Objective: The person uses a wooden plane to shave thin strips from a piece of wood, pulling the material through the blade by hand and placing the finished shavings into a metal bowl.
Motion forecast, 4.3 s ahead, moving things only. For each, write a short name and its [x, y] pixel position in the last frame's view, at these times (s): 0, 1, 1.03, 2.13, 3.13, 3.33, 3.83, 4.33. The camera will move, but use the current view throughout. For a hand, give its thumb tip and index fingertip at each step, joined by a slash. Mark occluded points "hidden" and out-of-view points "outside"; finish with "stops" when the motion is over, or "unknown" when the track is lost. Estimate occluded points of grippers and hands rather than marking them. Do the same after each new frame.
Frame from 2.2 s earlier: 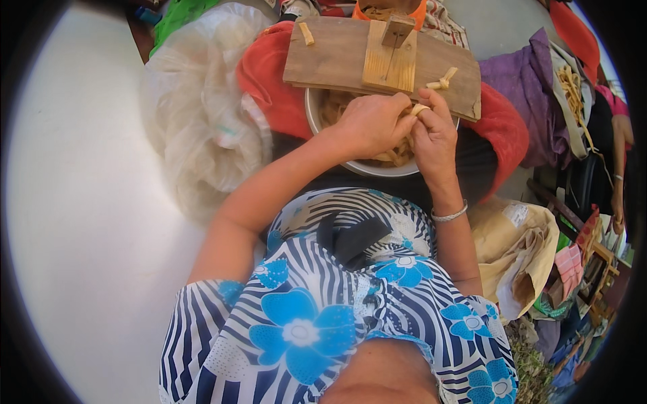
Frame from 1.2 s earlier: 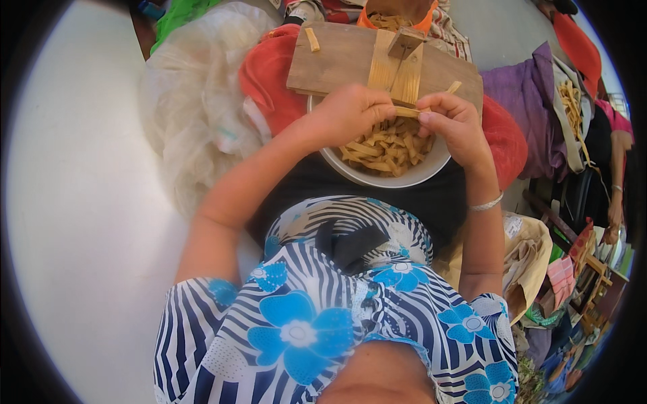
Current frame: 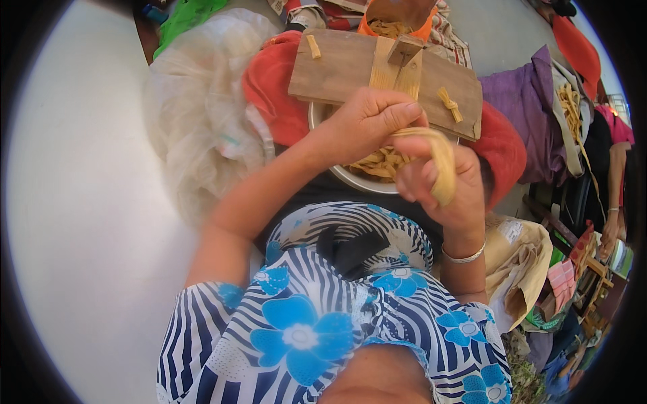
long pale yellow strip: [435, 143] [404, 136] [407, 132] [399, 106] [396, 78] [364, 81] [388, 98] [419, 122]
left hand: [417, 118]/[418, 120] [406, 140]/[409, 128] [408, 138]/[408, 126] [380, 113]/[371, 110] [384, 67]/[380, 67] [358, 69]/[351, 68] [372, 130]/[363, 127] [415, 112]/[411, 104]
right hand: [423, 157]/[405, 145] [406, 133]/[397, 129] [407, 133]/[399, 128] [448, 109]/[442, 110] [424, 95]/[425, 100] [423, 111]/[430, 108] [426, 124]/[428, 121] [431, 99]/[415, 98]

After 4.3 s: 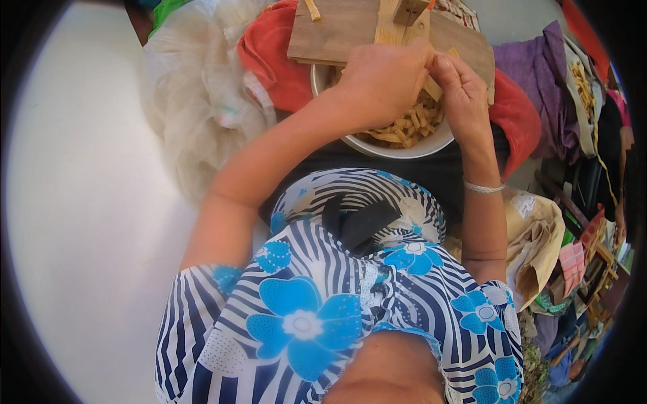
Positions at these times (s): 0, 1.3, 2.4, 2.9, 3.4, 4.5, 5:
long pale yellow strip: [429, 81] [415, 82] [422, 89] [407, 95] [403, 102] [381, 75] [401, 92]
left hand: [424, 70]/[420, 62] [404, 100]/[401, 104] [417, 89]/[411, 94] [391, 99]/[383, 99] [386, 107]/[381, 102] [385, 102]/[386, 105] [391, 95]/[386, 91]
right hand: [440, 56]/[423, 56] [418, 86]/[415, 85] [422, 96]/[416, 93] [455, 96]/[458, 76] [423, 107]/[420, 111] [399, 117]/[393, 102] [420, 81]/[409, 77]

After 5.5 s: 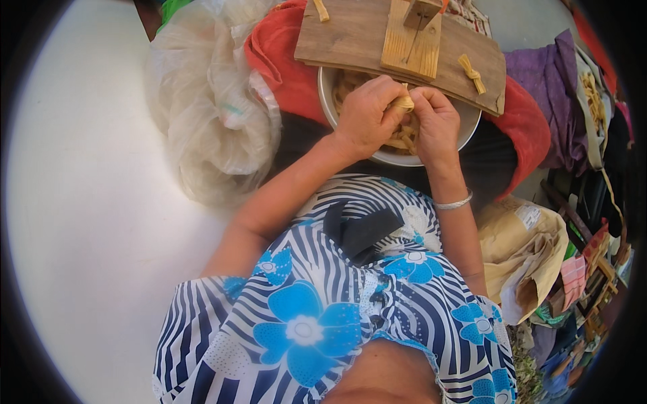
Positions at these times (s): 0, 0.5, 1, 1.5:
left hand: [404, 103]/[402, 97] [399, 101]/[399, 95] [393, 98]/[394, 89] [402, 103]/[403, 111]
right hand: [414, 92]/[408, 93] [401, 107]/[397, 99] [422, 102]/[402, 93] [407, 117]/[409, 94]

